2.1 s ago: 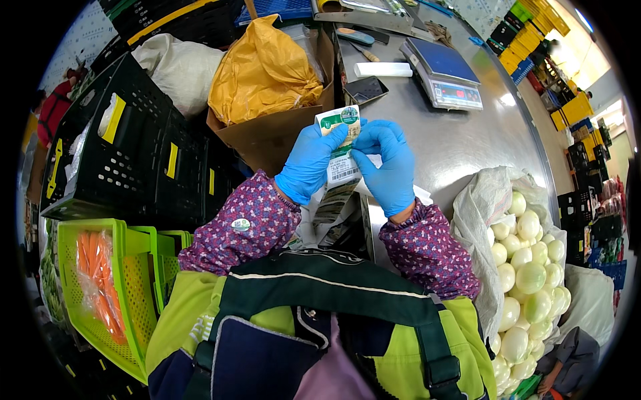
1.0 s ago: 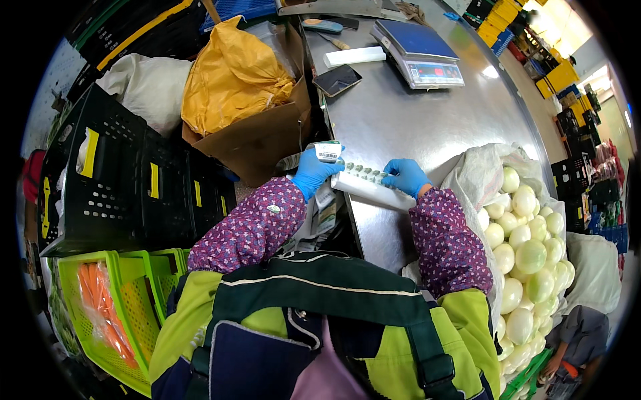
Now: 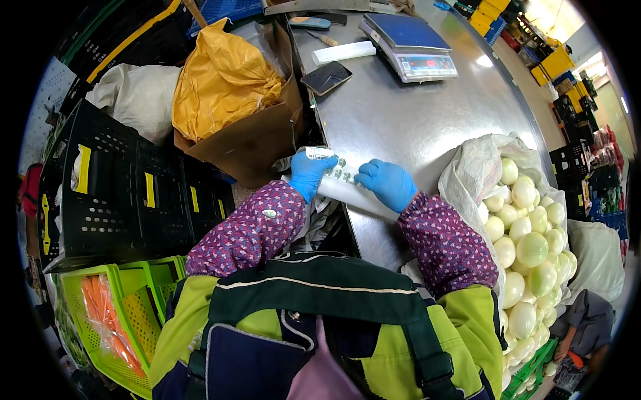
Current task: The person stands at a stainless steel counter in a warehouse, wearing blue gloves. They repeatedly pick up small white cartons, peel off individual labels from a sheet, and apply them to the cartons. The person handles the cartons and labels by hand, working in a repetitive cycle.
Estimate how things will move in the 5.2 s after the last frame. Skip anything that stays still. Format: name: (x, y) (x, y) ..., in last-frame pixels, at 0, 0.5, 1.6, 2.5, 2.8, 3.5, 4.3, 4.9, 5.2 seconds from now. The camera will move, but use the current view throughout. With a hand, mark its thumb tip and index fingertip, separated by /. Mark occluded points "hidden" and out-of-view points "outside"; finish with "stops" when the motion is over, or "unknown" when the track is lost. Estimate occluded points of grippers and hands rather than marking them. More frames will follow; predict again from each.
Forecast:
long strip of green and white product labels: (319, 155) (294, 160) (306, 159) (298, 163) (298, 162) (295, 151) (293, 162) (294, 151) (301, 154)
rolled white sheet of small green stickers: (353, 186) (395, 187) stops
left hand: (336, 158)/(331, 151) (301, 125)/(310, 117) (305, 132)/(316, 116) (299, 133)/(309, 119) (299, 135)/(309, 118) (293, 128)/(304, 120) (281, 117)/(300, 106) (291, 128)/(303, 120) (296, 133)/(308, 124)
right hand: (369, 181)/(359, 178) (392, 148)/(392, 151) (326, 165)/(335, 163) (315, 153)/(319, 138) (319, 149)/(331, 141) (315, 151)/(317, 132) (313, 194)/(320, 190) (314, 149)/(314, 125) (318, 141)/(321, 121)

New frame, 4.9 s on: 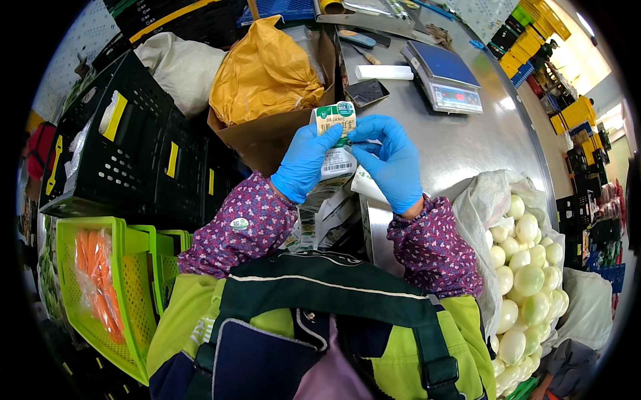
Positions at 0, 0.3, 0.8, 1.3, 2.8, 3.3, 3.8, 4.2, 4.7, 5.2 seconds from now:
long strip of green and white product labels: (337, 148) (342, 152) (323, 162) (352, 156) (339, 169) (324, 164) (334, 152) (334, 154) (319, 171) (346, 152)
rolled white sheet of small green stickers: (367, 185) (367, 185) (367, 185) (373, 186) (367, 187) (367, 187) (367, 187) (367, 187) (372, 185) (387, 194)
left hand: (339, 127)/(348, 123) (342, 132)/(352, 127) (337, 124)/(341, 109) (361, 168)/(359, 155) (349, 137)/(356, 130) (321, 105)/(336, 100) (336, 122)/(347, 118) (337, 126)/(350, 123) (329, 128)/(337, 119) (368, 171)/(370, 150)
right hand: (355, 150)/(361, 127) (360, 144)/(367, 126) (341, 213)/(343, 210) (376, 168)/(375, 165) (352, 158)/(360, 161) (338, 202)/(345, 196) (351, 151)/(359, 143) (356, 146)/(370, 138) (371, 196)/(369, 181) (401, 187)/(402, 185)

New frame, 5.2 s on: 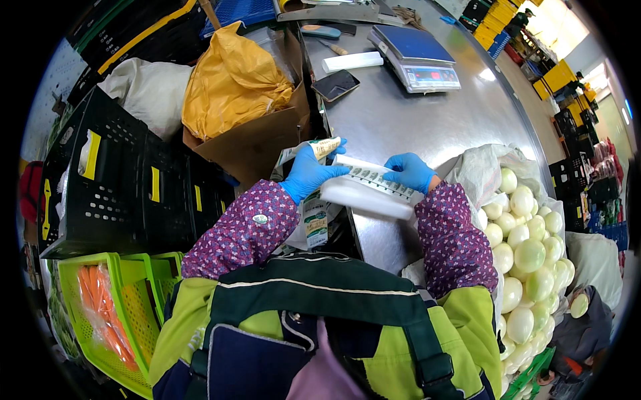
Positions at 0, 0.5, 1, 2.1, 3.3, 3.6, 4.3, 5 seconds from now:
long strip of green and white product labels: (320, 151) (304, 149) (299, 153) (314, 154) (299, 168) (295, 164) (312, 171) (282, 152)
rolled white sheet of small green stickers: (369, 188) (354, 183) (354, 187) (355, 191) (368, 186) stops
left hand: (345, 167)/(345, 145) (326, 152)/(322, 149) (324, 153)/(320, 150) (332, 163)/(329, 156) (293, 114)/(308, 113) (284, 103)/(302, 101) (302, 124)/(325, 119) (270, 111)/(287, 97)
right hand: (385, 177)/(385, 175) (392, 179)/(389, 164) (395, 170)/(396, 159) (396, 168)/(390, 160) (417, 146)/(416, 151) (385, 146)/(384, 150) (326, 143)/(328, 140) (312, 195)/(317, 194)

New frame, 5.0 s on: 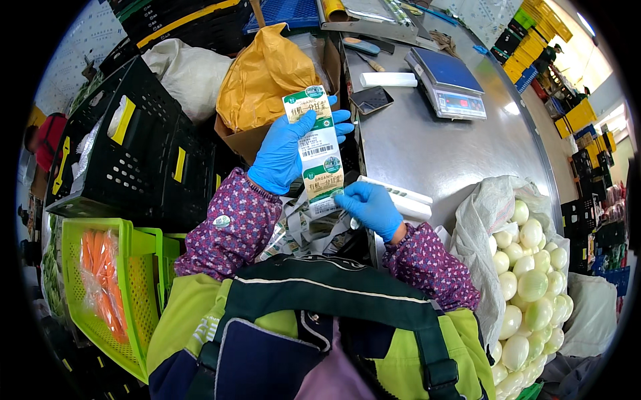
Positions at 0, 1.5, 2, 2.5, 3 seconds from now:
long strip of green and white product labels: (317, 152) (329, 151) (334, 152) (323, 169) (335, 155)
left hand: (315, 111)/(330, 101) (327, 124)/(340, 116) (336, 134)/(346, 125) (312, 106)/(333, 99) (332, 129)/(346, 126)
right hand: (338, 198)/(343, 198) (355, 148)/(361, 132) (356, 141)/(369, 130) (337, 207)/(343, 203) (356, 145)/(365, 123)

